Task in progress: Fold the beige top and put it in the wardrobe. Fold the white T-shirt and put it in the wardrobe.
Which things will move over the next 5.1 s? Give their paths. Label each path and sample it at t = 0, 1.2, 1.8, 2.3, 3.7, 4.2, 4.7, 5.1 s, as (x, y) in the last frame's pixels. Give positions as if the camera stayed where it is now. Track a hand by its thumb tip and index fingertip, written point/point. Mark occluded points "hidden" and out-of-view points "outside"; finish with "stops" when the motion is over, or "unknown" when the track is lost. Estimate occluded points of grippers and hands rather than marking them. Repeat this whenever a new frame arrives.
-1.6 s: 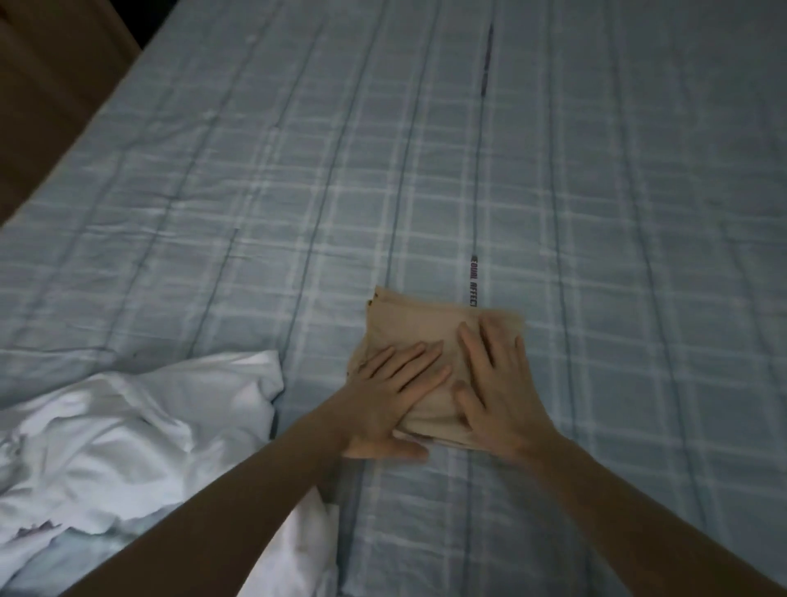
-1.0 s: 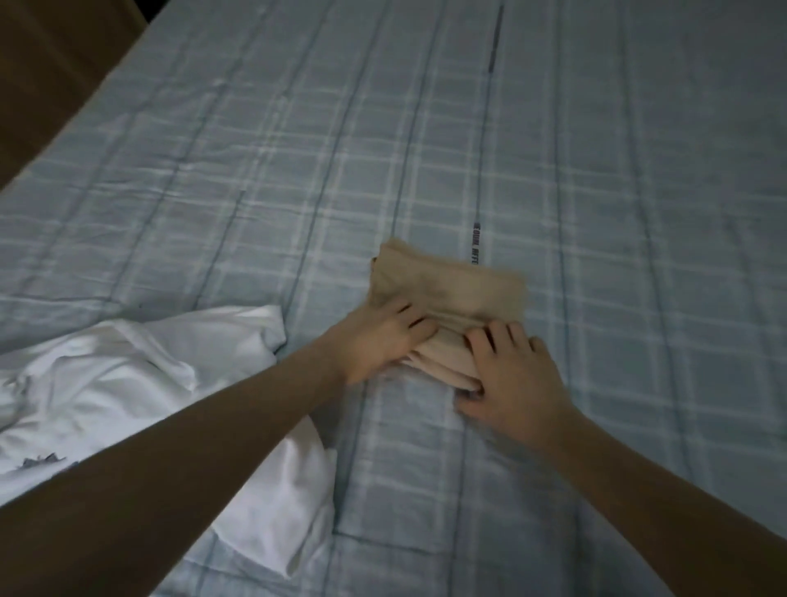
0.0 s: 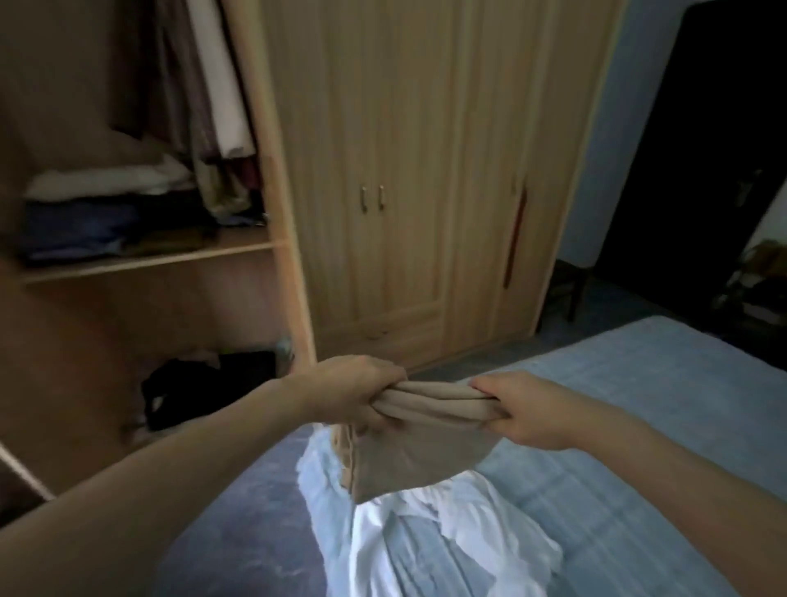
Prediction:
beige top: (418, 437) (96, 242) (136, 219) (158, 230) (165, 233) stops
left hand: (394, 431)/(396, 399) (70, 233)/(75, 219) (114, 212)/(116, 206) (139, 245)/(145, 242) (161, 219)/(167, 225) (179, 226)/(177, 216) (195, 231)/(193, 217) (216, 240)/(224, 227)
right hand: (486, 423)/(479, 411) (130, 222)/(128, 215) (159, 206)/(161, 202) (186, 237)/(177, 233) (171, 219)/(181, 215) (194, 229)/(200, 216) (212, 240)/(223, 226) (234, 259)/(249, 244)

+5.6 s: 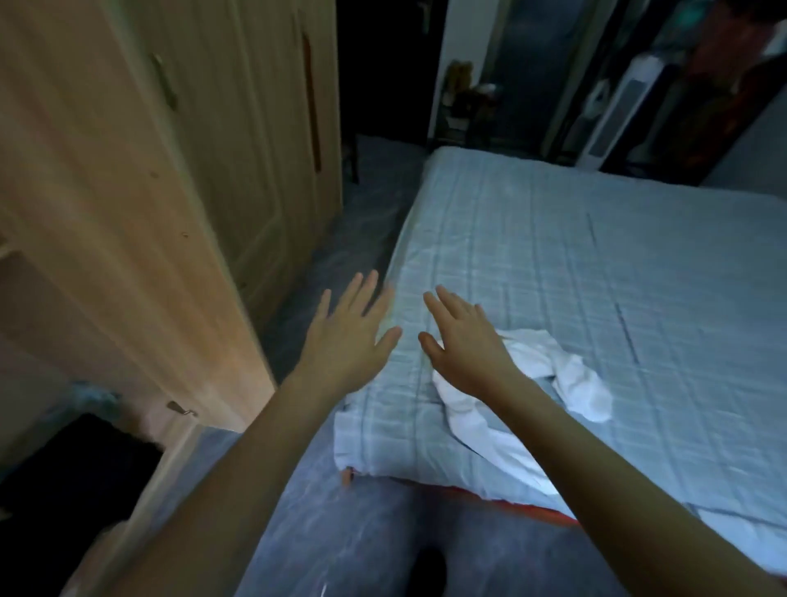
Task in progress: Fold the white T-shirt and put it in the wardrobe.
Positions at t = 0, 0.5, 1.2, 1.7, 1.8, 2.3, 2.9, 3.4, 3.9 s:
white long-sleeved T-shirt with mandala print: (535, 363) (535, 363) (535, 363) (509, 350) (512, 356) (570, 335) (674, 268) (679, 263) (656, 335)
left hand: (398, 321)/(387, 278) (574, 336)/(565, 307) (500, 361)/(490, 349) (488, 385)/(477, 378) (493, 389)/(484, 385) (533, 326)/(538, 316) (639, 217)/(632, 210) (616, 202)/(606, 194) (559, 295)/(547, 295)
right hand: (422, 334)/(429, 292) (641, 356)/(649, 325) (558, 359)/(554, 345) (493, 371)/(497, 349) (500, 372)/(499, 362) (644, 306)/(636, 309) outside outside (781, 345)/(771, 351)

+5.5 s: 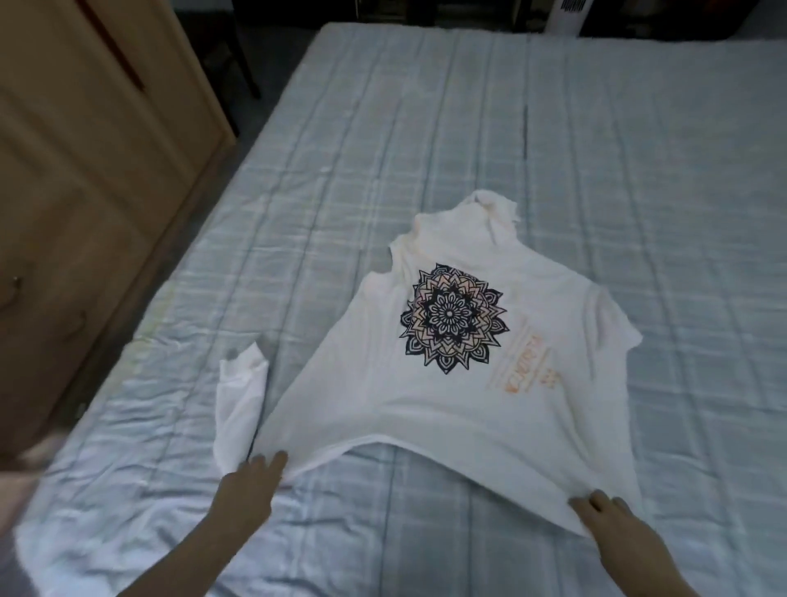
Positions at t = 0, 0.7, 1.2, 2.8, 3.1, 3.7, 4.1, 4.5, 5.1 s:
white long-sleeved T-shirt with mandala print: (473, 351) (461, 407) (435, 421) (471, 387) (474, 369) (473, 354) (473, 354) (472, 331) (487, 315)
left hand: (241, 545)/(274, 467) (261, 529)/(270, 507) (254, 576)/(272, 546) (345, 491)/(340, 473) (371, 401)/(363, 410) (358, 328)/(380, 319) (424, 278)/(434, 263) (439, 289)/(445, 259) (438, 291)/(443, 259)
right hand: (581, 592)/(529, 540) outside (238, 535)/(271, 512) (465, 335)/(471, 326) (464, 260)/(477, 258) (443, 286)/(449, 262) (449, 241)/(454, 252) (447, 231)/(448, 214) (571, 125)/(564, 135)

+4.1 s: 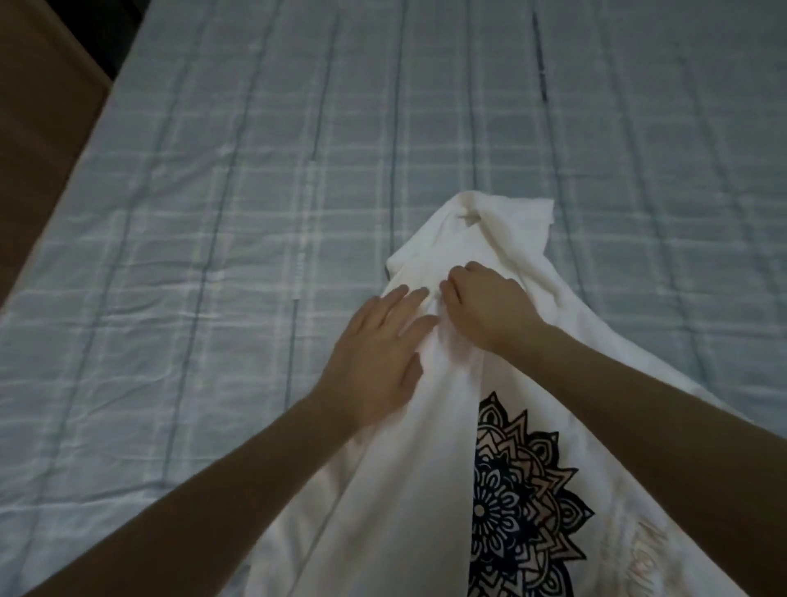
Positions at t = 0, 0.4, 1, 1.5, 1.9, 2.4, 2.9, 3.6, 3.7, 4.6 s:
white long-sleeved T-shirt with mandala print: (516, 499) (503, 442) (519, 392) (509, 457) (518, 553) (527, 577) (530, 576) (528, 573) (528, 570) (530, 540)
left hand: (410, 359)/(425, 323) (437, 359)/(441, 306) (435, 360)/(439, 304) (449, 325)/(436, 291) (379, 512)/(361, 469) outside/(444, 543) outside outside outside outside
right hand: (448, 280)/(457, 295) (438, 249)/(436, 216) (658, 35)/(633, 58) (495, 205)/(468, 215) (475, 482)/(405, 438) (455, 584)/(438, 523) outside (435, 431)/(420, 408) (426, 396)/(388, 356) (458, 364)/(453, 353)

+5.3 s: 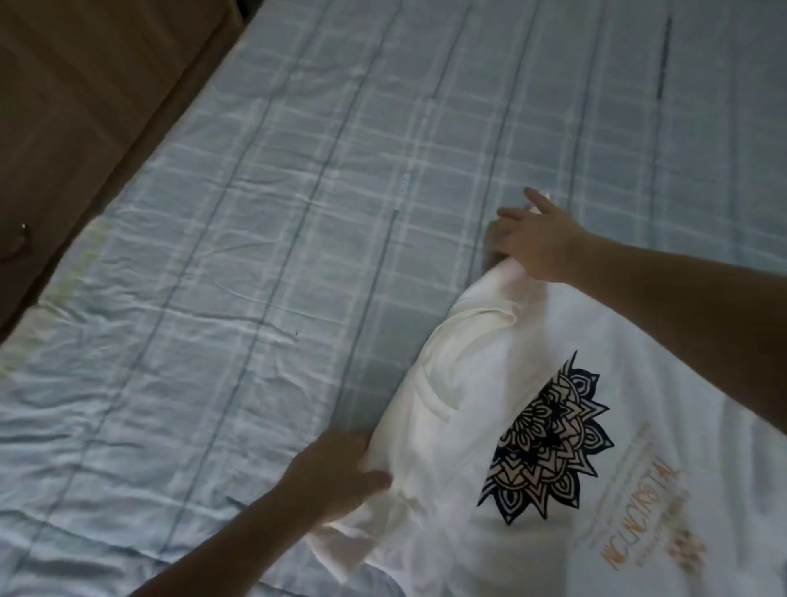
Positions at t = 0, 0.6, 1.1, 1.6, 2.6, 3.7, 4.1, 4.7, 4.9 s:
white long-sleeved T-shirt with mandala print: (559, 455) (780, 134) hidden outside (522, 377) (491, 416) (502, 413) (500, 496) (504, 516)
left hand: (395, 479)/(373, 449) outside unknown
right hand: (527, 248)/(502, 245) outside unknown

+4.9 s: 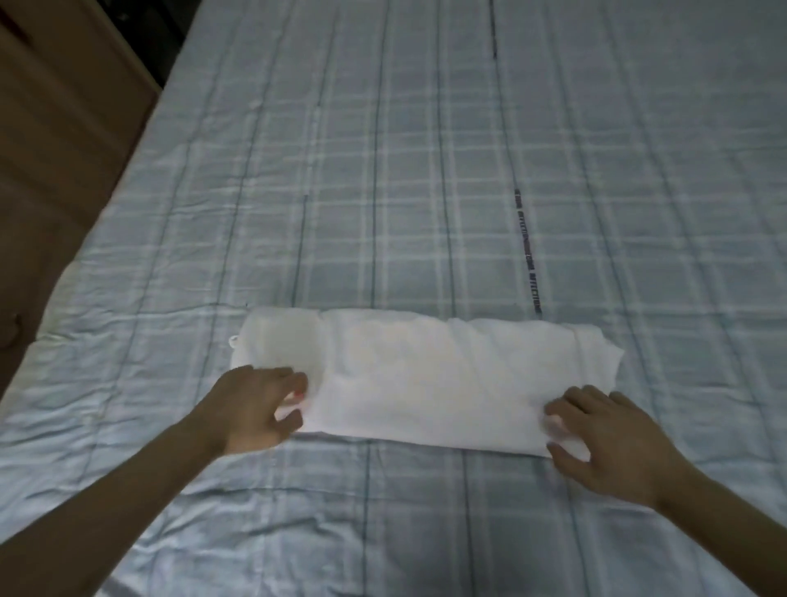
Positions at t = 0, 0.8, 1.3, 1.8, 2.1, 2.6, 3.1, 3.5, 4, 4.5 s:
white long-sleeved T-shirt with mandala print: (428, 382) (433, 377) (432, 376) (438, 381) (441, 379) (435, 380) (437, 379) (435, 375) (349, 375) (343, 373)
left hand: (300, 409)/(302, 391) (298, 312)/(286, 305) (356, 355)/(363, 325) (433, 376)/(433, 338) (433, 377)/(434, 338) (418, 360)/(417, 325) (420, 363)/(418, 327) (422, 363)/(417, 329) (386, 348)/(390, 325) (356, 379)/(361, 336)
right hand: (553, 450)/(552, 422) (562, 319)/(582, 312) (531, 344)/(548, 321) (543, 357)/(560, 340) (555, 362)/(566, 350) (546, 358)/(559, 351) (554, 366)/(570, 357) (538, 343)/(525, 331) (392, 309)/(391, 324) (449, 394)/(438, 338)

